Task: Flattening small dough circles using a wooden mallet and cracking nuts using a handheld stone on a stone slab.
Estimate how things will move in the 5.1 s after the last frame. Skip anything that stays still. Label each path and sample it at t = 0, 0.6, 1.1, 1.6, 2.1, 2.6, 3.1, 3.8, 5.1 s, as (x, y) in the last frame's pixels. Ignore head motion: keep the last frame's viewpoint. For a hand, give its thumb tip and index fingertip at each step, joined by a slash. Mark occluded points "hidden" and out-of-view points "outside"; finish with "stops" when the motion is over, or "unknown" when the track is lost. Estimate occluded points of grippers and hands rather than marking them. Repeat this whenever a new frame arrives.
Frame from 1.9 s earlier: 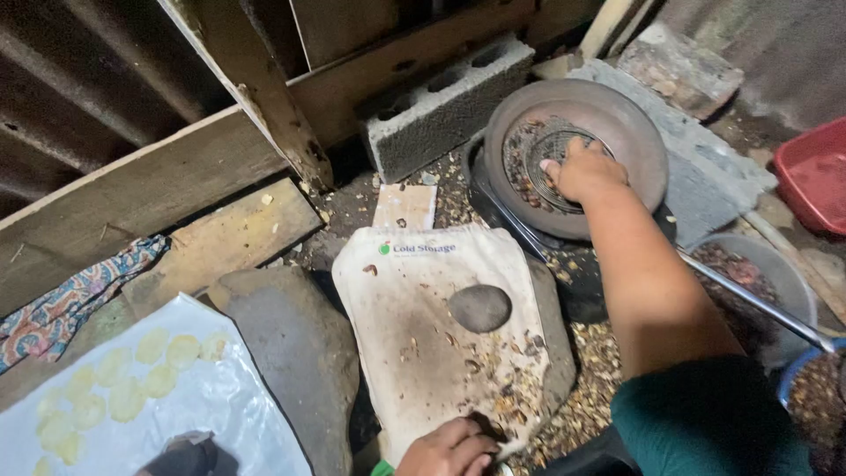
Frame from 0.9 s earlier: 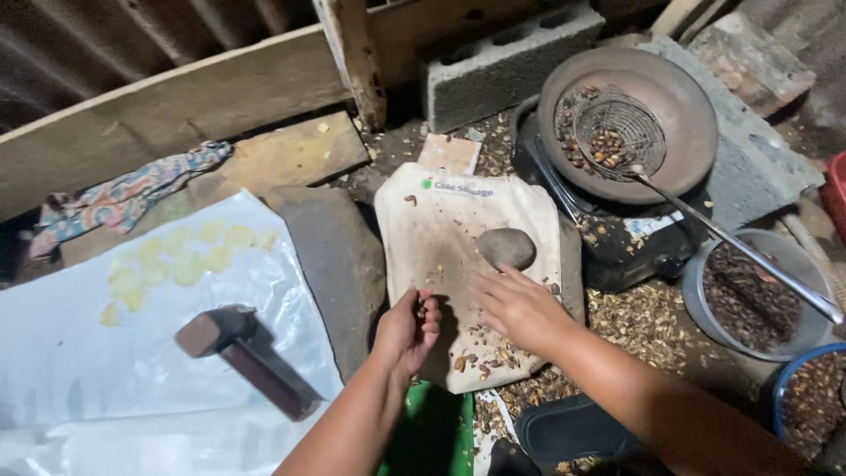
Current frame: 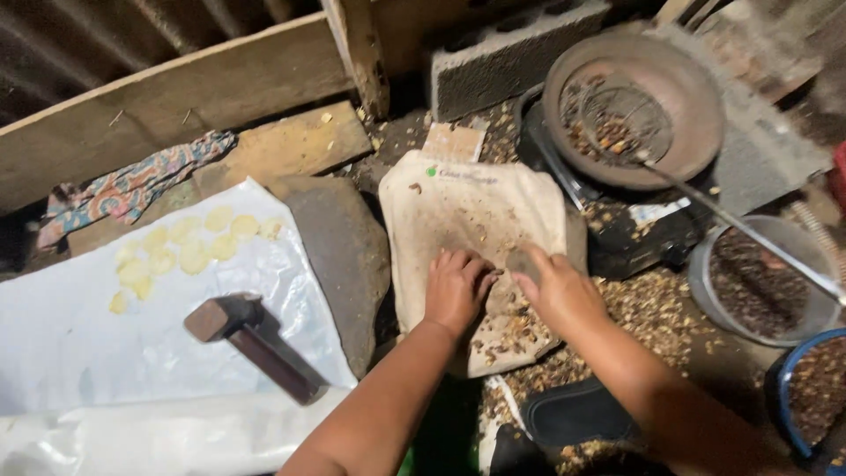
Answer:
round grey stone: (521, 264) (510, 267) (482, 268) (497, 259) (475, 264) (482, 261) (473, 268) (491, 259) (474, 255)
left hand: (493, 280)/(489, 272) (467, 276)/(470, 265) (473, 282)/(459, 257) (467, 284)/(467, 274) (462, 282)/(457, 261) (457, 278)/(459, 270) (457, 281)/(455, 268) (474, 274)/(461, 268) (439, 293)/(446, 279)
right hand: (518, 278)/(521, 248) (504, 277)/(513, 254) (488, 277)/(481, 252) (491, 271)/(502, 252) (473, 279)/(477, 249) (486, 274)/(485, 250) (479, 277)/(467, 246) (491, 273)/(493, 248) (465, 268)/(473, 243)

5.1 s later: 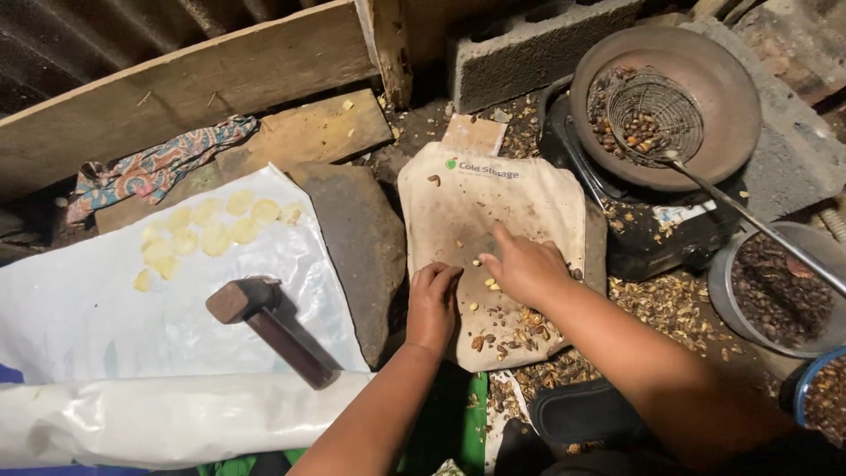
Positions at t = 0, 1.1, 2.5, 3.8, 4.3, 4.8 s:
round grey stone: (492, 247) (476, 252) (537, 233) stops
brown square-headed mallet: (267, 325) (267, 325) (267, 325) (284, 288) (220, 196) (282, 222)
left hand: (454, 283)/(462, 270) (498, 307)/(455, 249) (484, 320)/(479, 302) (225, 268)/(228, 264) (264, 249)/(259, 249) (226, 275)/(230, 268)
right hand: (482, 260)/(491, 234) (473, 269)/(478, 244) (491, 281)/(490, 275) (273, 300)/(309, 288) (237, 228)/(253, 220) (282, 239)/(322, 217)

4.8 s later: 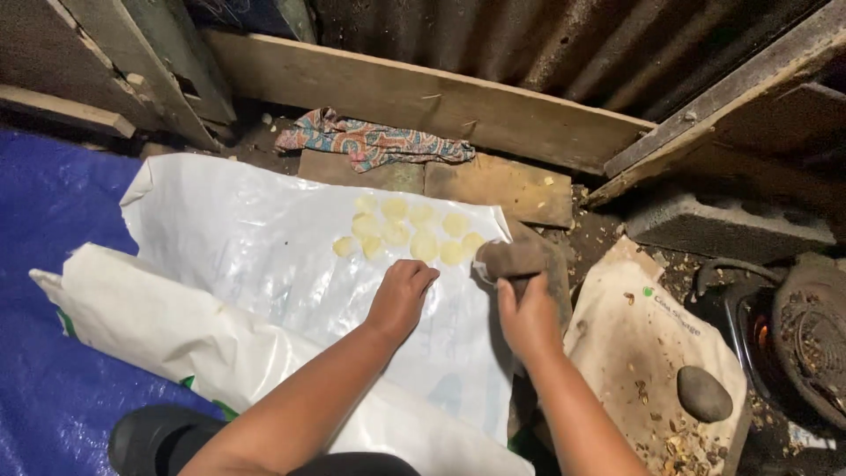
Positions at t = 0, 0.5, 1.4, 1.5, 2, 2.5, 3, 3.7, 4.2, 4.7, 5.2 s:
brown square-headed mallet: (513, 266) (581, 253) (497, 268) (503, 262) (471, 273) (490, 261) (469, 275) (467, 269) (448, 267) (446, 255) (448, 266)
left hand: (433, 281)/(437, 276) (478, 276)/(471, 267) (443, 282)/(440, 277) (451, 284)/(446, 278) (437, 297)/(427, 282) (446, 285)/(439, 280) (414, 288)/(412, 285) (412, 281)/(409, 277) (410, 275)/(406, 273) (403, 283)/(405, 276) (404, 292)/(392, 250)
right hand: (507, 281)/(536, 277) (541, 277)/(553, 277) (492, 286)/(524, 281) (497, 277)/(518, 280) (467, 296)/(495, 285) (486, 281)/(509, 280) (463, 295)/(487, 295) (459, 291)/(486, 287) (446, 291)/(477, 276) (443, 276)/(465, 273) (446, 290)/(473, 279)

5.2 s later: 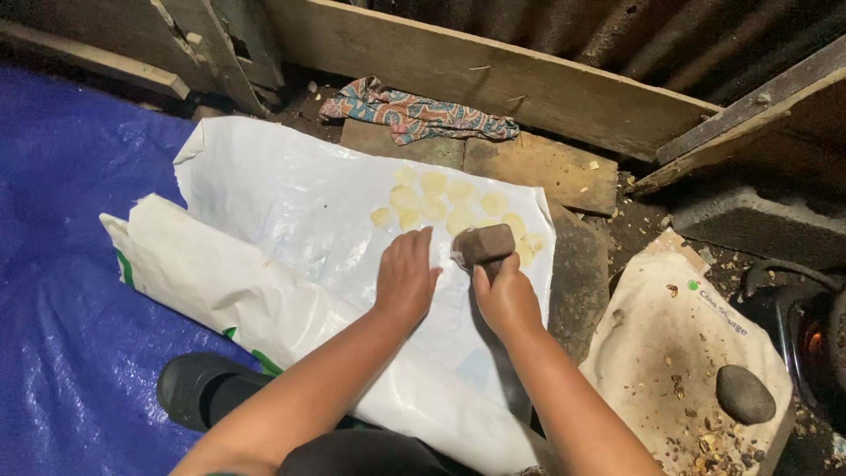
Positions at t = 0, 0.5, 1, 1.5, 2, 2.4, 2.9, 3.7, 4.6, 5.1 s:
brown square-headed mallet: (484, 249) (477, 237) (473, 221) (489, 317) (513, 348) stops
left hand: (437, 271)/(428, 229) (438, 292)/(411, 251) (437, 294)/(410, 254) (436, 278)/(406, 243) (390, 286)/(383, 231) (611, 381)/(678, 364) outside outside outside outside
right hand: (480, 272)/(508, 264) (470, 258)/(497, 255) (469, 241)/(496, 236) (483, 339)/(512, 329) outside outside outside outside unknown

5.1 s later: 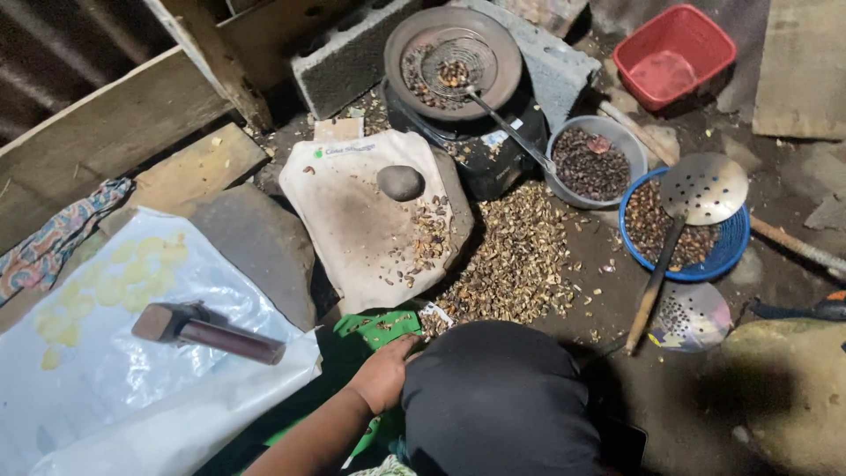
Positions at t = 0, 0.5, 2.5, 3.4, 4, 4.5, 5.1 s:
perforated skimmer with wooden handle: (682, 219) (682, 219) (682, 219) (533, 33) (462, 87) (488, 50) (480, 66)
left hand: (419, 369)/(426, 352) (427, 367)/(433, 350) (388, 219)/(385, 213) (389, 236)/(363, 207) (391, 236)/(368, 207) (387, 234)/(364, 207) (382, 235)/(360, 208)

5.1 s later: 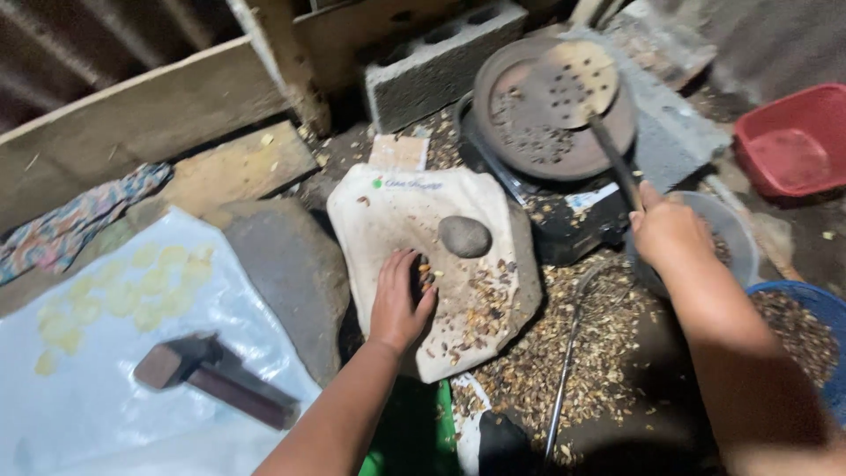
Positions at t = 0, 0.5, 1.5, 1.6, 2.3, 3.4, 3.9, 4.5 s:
round grey stone: (464, 237) (476, 239) (455, 260) (449, 253) (451, 258) (452, 254) (444, 243) (451, 271)
perforated skimmer with wooden handle: (594, 116) (583, 161) stops
left hand: (432, 291)/(413, 255) (432, 279)/(431, 268) (437, 267)/(431, 261) (436, 269)/(429, 257) (429, 269)/(422, 264) (430, 270)/(421, 264) (420, 272)/(415, 260) (425, 271)/(418, 268)
right hand: (630, 213)/(636, 186) (473, 255)/(469, 225) (453, 275)/(446, 245) (449, 267)/(443, 237) (449, 273)/(440, 244) (448, 274)/(443, 241) (440, 256)/(437, 229) (452, 283)/(438, 264)

